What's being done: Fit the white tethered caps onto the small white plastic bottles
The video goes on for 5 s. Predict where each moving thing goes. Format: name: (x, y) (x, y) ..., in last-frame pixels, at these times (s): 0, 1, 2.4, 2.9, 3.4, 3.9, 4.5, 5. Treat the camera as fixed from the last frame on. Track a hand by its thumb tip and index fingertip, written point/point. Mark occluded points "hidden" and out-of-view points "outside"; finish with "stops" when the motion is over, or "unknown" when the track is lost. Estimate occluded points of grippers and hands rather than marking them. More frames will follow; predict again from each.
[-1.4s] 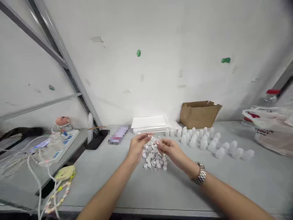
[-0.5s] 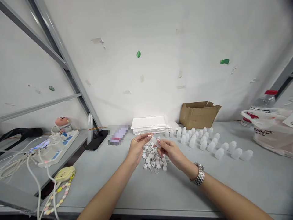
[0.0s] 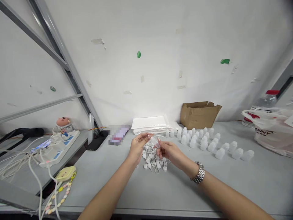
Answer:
small translucent white bottle: (155, 142) (156, 143) (157, 141) (157, 141) (157, 142) (157, 141) (154, 142) (133, 140)
white tethered cap: (151, 137) (151, 138) (152, 140) (152, 139) (152, 140) (152, 139) (151, 139) (133, 136)
left hand: (151, 137)/(150, 135) (153, 137)/(152, 135) (147, 138)/(150, 135) (147, 138)/(151, 136) (148, 137)/(151, 135) (151, 135)/(154, 134) (152, 135)/(153, 135) (133, 133)/(135, 132)
right hand: (157, 139)/(156, 149) (159, 142)/(156, 150) (157, 141)/(158, 144) (157, 140)/(158, 144) (157, 143)/(157, 144) (158, 140)/(158, 144) (157, 141)/(157, 148) (173, 127)/(171, 128)

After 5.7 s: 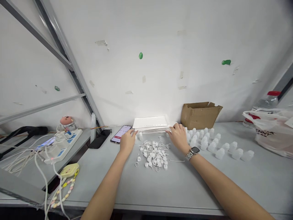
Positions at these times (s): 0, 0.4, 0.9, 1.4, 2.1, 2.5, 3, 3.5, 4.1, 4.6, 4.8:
small translucent white bottle: (168, 133) hidden hidden hidden (165, 135) (163, 132) (163, 133) (160, 134) (155, 141) stops
left hand: (137, 131)/(135, 129) (153, 144)/(155, 141) (151, 145)/(153, 140) (147, 144)/(151, 144) (148, 141)/(150, 142) (149, 143)/(152, 138) (152, 143)/(154, 140) (149, 140)/(151, 141) (151, 134)/(152, 135) stops
right hand: (167, 131)/(170, 130) (165, 135)/(167, 134) (165, 136)/(163, 135) (166, 138)/(166, 137) (166, 137)/(165, 134) (166, 135)/(163, 133) (164, 135)/(163, 132) (161, 137)/(160, 135) (156, 144)/(156, 144) (158, 144)/(157, 141) (159, 143)/(157, 140)

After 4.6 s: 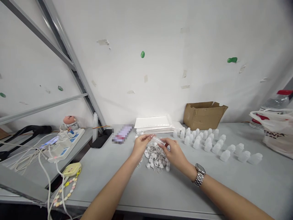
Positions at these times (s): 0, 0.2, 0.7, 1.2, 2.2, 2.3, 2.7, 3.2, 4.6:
left hand: (153, 135)/(155, 135) (154, 137)/(155, 135) (152, 135)/(153, 136) (153, 136)/(155, 134) (154, 134)/(158, 134) (154, 135)/(158, 135) (155, 136)/(158, 133) (156, 137)/(160, 137) (154, 135)/(160, 137)
right hand: (160, 144)/(159, 142) (161, 144)/(160, 141) (162, 143)/(160, 141) (162, 144)/(160, 141) (161, 144)/(159, 141) (161, 144)/(159, 142) (160, 145)/(159, 145) (160, 147)/(158, 146) (160, 140)/(161, 148)

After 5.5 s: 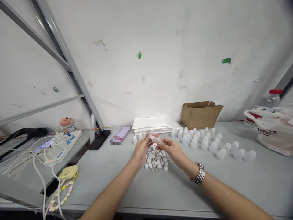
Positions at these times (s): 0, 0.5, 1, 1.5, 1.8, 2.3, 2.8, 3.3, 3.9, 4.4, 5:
small translucent white bottle: (157, 141) (157, 143) (164, 133) (162, 133) (161, 134) (161, 134) (160, 135) (159, 136) (158, 138) (157, 140) (157, 144)
white tethered cap: hidden hidden hidden hidden hidden hidden (149, 151) (148, 138) (148, 135) (149, 139) (152, 142)
left hand: (150, 135)/(157, 136) (155, 138)/(160, 139) (142, 150)/(145, 150) (142, 151)/(147, 150) (142, 151)/(148, 151) (146, 151)/(148, 153) (149, 154)/(151, 153) (150, 138)/(149, 137) (150, 135)/(150, 133) (152, 137)/(154, 137) (155, 139)/(158, 138)
right hand: (156, 142)/(157, 146) (159, 142)/(160, 151) (166, 132)/(162, 136) (165, 134)/(163, 139) (164, 134)/(161, 139) (164, 134)/(160, 139) (163, 135)/(159, 140) (163, 136)/(159, 142) (161, 139)/(160, 147) (161, 139)/(158, 147) (158, 143)/(159, 151)

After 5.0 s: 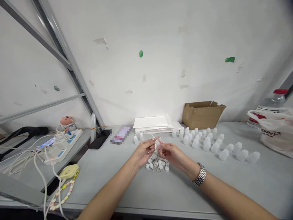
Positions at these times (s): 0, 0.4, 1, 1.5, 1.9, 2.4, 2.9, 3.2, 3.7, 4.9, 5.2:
small translucent white bottle: (158, 144) (157, 142) (162, 138) (157, 141) (156, 143) (158, 142) (158, 140) (159, 140) (157, 141) (156, 142) (158, 146)
white tethered cap: (153, 142) (151, 141) (148, 140) (150, 137) (152, 140) stops
left hand: (156, 139)/(159, 138) (154, 136)/(159, 136) (150, 136)/(153, 133) (150, 136)/(150, 136) (153, 139)/(150, 138) (155, 140)/(153, 137) stops
right hand: (159, 143)/(160, 151) (160, 142)/(160, 149) (164, 137)/(164, 142) (161, 140)/(162, 150) (159, 142)/(158, 148) (160, 141)/(160, 148) (158, 142)/(159, 142) (162, 136)/(160, 151) (160, 138)/(161, 147) (158, 141)/(158, 146) (160, 145)/(164, 152)

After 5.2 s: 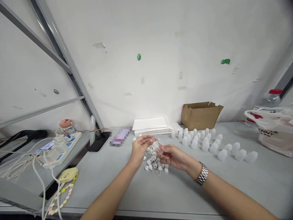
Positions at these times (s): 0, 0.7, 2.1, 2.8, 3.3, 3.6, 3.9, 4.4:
small translucent white bottle: (157, 147) (160, 139) (157, 142) stops
white tethered cap: (152, 140) (157, 134) (153, 139) stops
left hand: (153, 140)/(152, 137) (154, 140)/(154, 136) (146, 133)/(148, 131) (146, 134)/(149, 132) (147, 135)/(149, 133) (148, 135)/(150, 134) (149, 136)/(151, 135) (148, 134)/(153, 135)
right hand: (159, 146)/(163, 153) (161, 138)/(162, 146) (158, 141)/(159, 145) (157, 143)/(157, 147) (157, 143)/(157, 147) (157, 143)/(158, 148) (157, 144)/(159, 151) (158, 143)/(159, 148)

